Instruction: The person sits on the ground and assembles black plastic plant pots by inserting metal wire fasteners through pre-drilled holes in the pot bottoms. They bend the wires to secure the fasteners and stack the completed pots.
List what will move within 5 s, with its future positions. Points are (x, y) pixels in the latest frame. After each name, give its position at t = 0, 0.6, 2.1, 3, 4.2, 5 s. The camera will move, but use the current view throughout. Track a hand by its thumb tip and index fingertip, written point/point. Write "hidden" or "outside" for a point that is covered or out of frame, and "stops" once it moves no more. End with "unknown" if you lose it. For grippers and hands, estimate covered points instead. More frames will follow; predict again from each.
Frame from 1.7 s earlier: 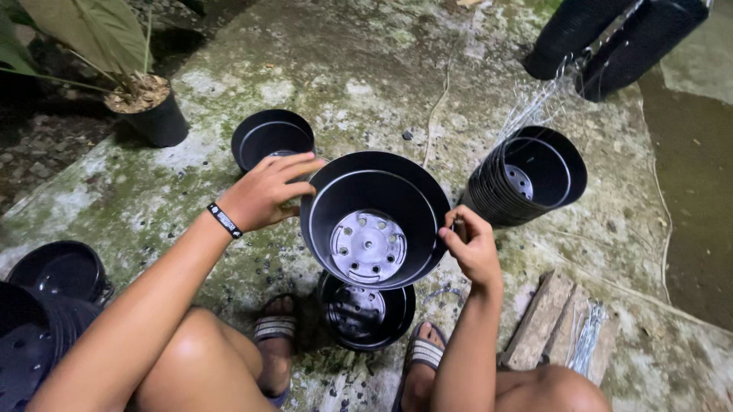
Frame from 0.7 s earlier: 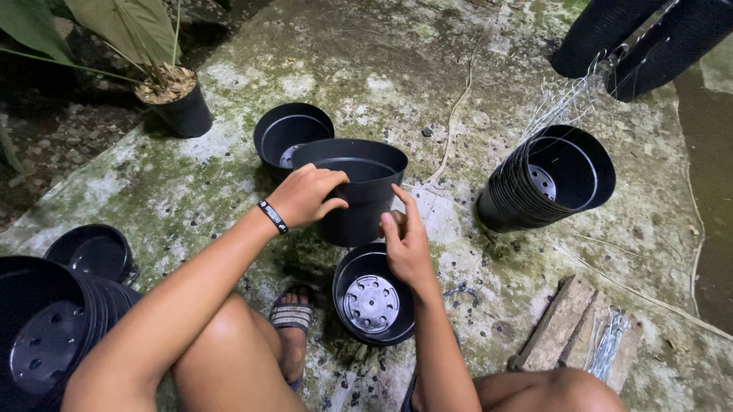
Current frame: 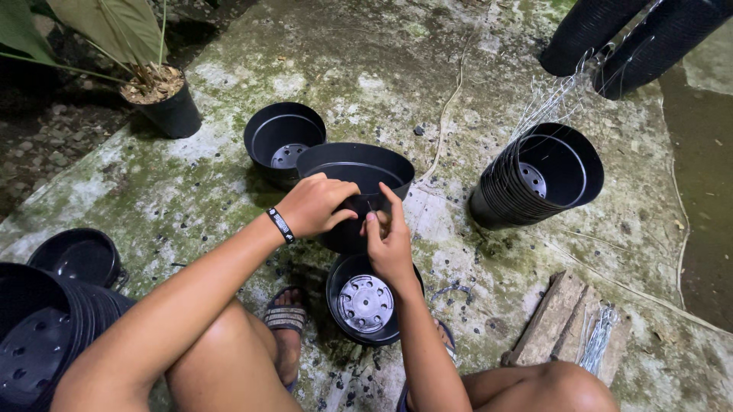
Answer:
black plastic plant pot: (355, 192) (352, 192) (340, 176) (348, 206) (345, 139) (345, 175)
small metal hand tool: (373, 213) (373, 212) (367, 204) (373, 218) (389, 206) (377, 213)
left hand: (353, 218)/(353, 196) (352, 218)/(352, 197) (348, 207)/(349, 187) (350, 219)/(347, 196) (337, 189)/(347, 184) (349, 209)/(350, 189)
right hand: (369, 216)/(381, 185) (368, 216)/(379, 185) (373, 205)/(376, 202) (365, 223)/(374, 196) (385, 213)/(396, 189) (370, 213)/(382, 183)

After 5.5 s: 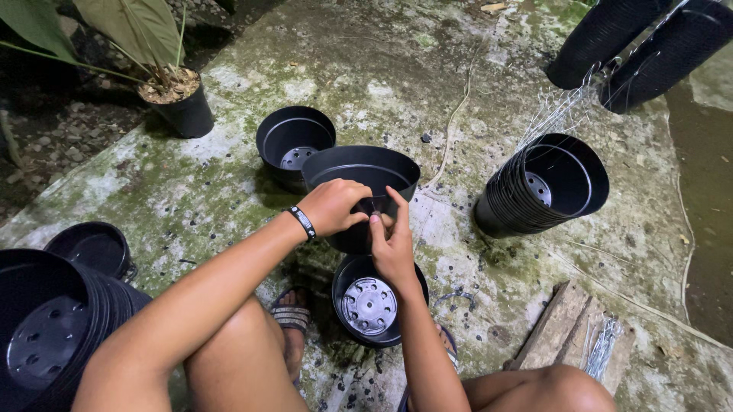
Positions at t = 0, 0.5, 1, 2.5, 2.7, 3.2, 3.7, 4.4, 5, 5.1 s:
black plastic plant pot: (361, 192) (361, 192) (363, 180) (364, 179) (363, 185) (363, 183) (363, 182) (357, 199) (361, 161) (365, 155)
right hand: (373, 217)/(388, 188) (372, 217)/(388, 188) (371, 217)/(390, 186) (373, 218)/(386, 193) (372, 218)/(385, 192) (373, 218)/(385, 192) (372, 218)/(385, 192) (375, 218)/(383, 201) (380, 215)/(388, 205) (382, 214)/(391, 203)

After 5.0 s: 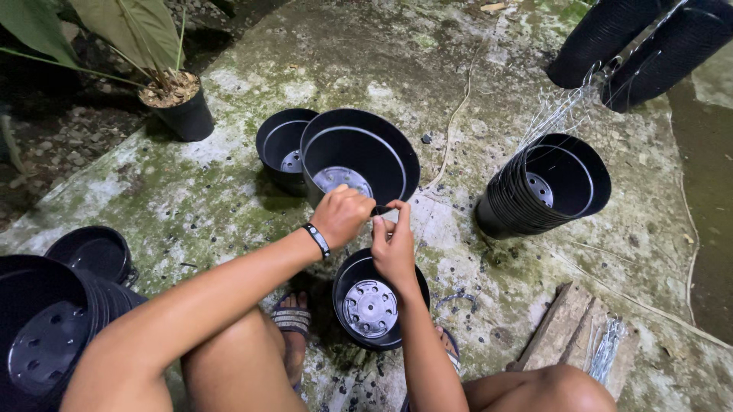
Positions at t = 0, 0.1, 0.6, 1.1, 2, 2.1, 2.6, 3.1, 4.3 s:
black plastic plant pot: (360, 165) (363, 158) (370, 147) (371, 142) (393, 272) (394, 285) (387, 307) (395, 315) (387, 308)
small metal hand tool: hidden hidden hidden hidden (409, 346) (409, 367) hidden hidden hidden
left hand: (367, 213)/(365, 211) (371, 212)/(369, 210) (380, 214)/(374, 215) (378, 211)/(375, 207) (379, 328)/(384, 318) (377, 343)/(382, 336) (379, 361)/(379, 352) (388, 376)/(381, 356) (308, 176)/(316, 152)
right hand: (378, 219)/(387, 208) (380, 217)/(389, 206) (386, 213)/(395, 204) (385, 210)/(398, 196) (415, 337)/(402, 345) (415, 359)/(405, 368) (406, 382)/(412, 382) (409, 389)/(407, 389) (390, 358)/(393, 356)

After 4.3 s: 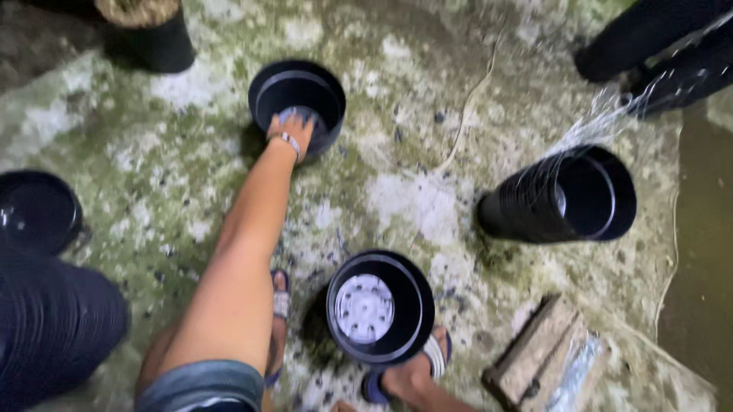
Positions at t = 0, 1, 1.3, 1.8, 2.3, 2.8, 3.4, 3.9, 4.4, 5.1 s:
black plastic plant pot: (297, 105) (448, 243) (468, 299) (436, 222) (426, 229) (430, 184) (452, 171) (459, 165) (464, 162) (417, 199)
small metal hand tool: hidden hidden hidden hidden (463, 229) (464, 224) (477, 224) hidden hidden hidden
left hand: (302, 143)/(313, 117) (465, 204)/(464, 184) (464, 277)/(455, 243) (413, 237)/(425, 208) (403, 233)/(411, 202) (406, 232)/(412, 224) (438, 236)/(433, 237) (443, 239)/(440, 240) (443, 231)/(440, 234) (412, 224)/(414, 207)
right hand: (374, 352)/(377, 350) (509, 268)/(524, 234) (486, 255)/(512, 246) (506, 212)/(502, 211) (460, 235)/(458, 204) (455, 233)/(459, 220) (465, 226)/(470, 214) (471, 225)/(484, 214) (472, 223)/(486, 212) (460, 218)/(471, 216)

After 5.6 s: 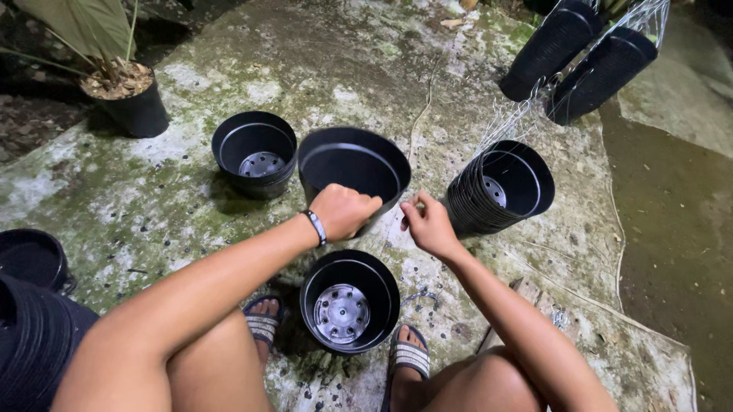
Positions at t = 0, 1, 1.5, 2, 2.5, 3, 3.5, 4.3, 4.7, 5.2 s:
black plastic plant pot: (354, 179) (359, 218) (379, 215) (394, 215) (333, 181) (344, 198) (351, 177) (344, 186) stops
left hand: (365, 217)/(367, 210) (351, 224)/(350, 198) (309, 219)/(341, 182) (341, 221)/(349, 204) (344, 201)/(341, 189) (352, 207)/(347, 192) stops
right hand: (404, 204)/(407, 209) (397, 228)/(396, 195) (432, 221)/(438, 222) (478, 195)/(485, 178) (400, 202)/(397, 180) (363, 215)/(375, 183) (362, 213)/(372, 191) stops

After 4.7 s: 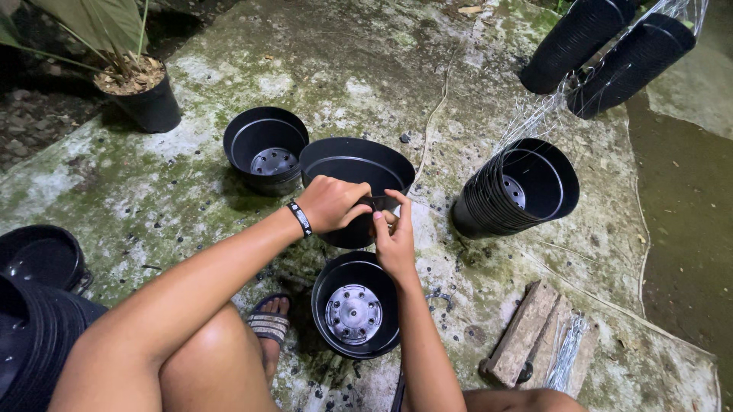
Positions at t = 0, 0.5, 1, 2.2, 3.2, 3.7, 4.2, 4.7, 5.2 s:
black plastic plant pot: (357, 188) (355, 189) (355, 189) (360, 145) (337, 171) (328, 168) (368, 182) (384, 174) (353, 140)
small metal hand tool: (379, 211) (378, 212) (378, 211) (377, 213) (365, 215) (372, 212) (396, 219) (436, 211) (401, 216)
left hand: (369, 210)/(362, 197) (367, 210)/(362, 198) (367, 210)/(361, 197) (367, 207)/(362, 207) (359, 203)/(354, 192) (350, 192)/(342, 180) (372, 222)/(367, 202) (336, 209)/(343, 197) (347, 194)/(345, 189)
right hand: (375, 214)/(386, 192) (375, 215)/(385, 193) (374, 214)/(383, 193) (375, 208)/(383, 199) (371, 206)/(362, 205) (365, 216)/(373, 191) (380, 217)/(387, 213) (427, 208)/(433, 191) (404, 208)/(408, 189)

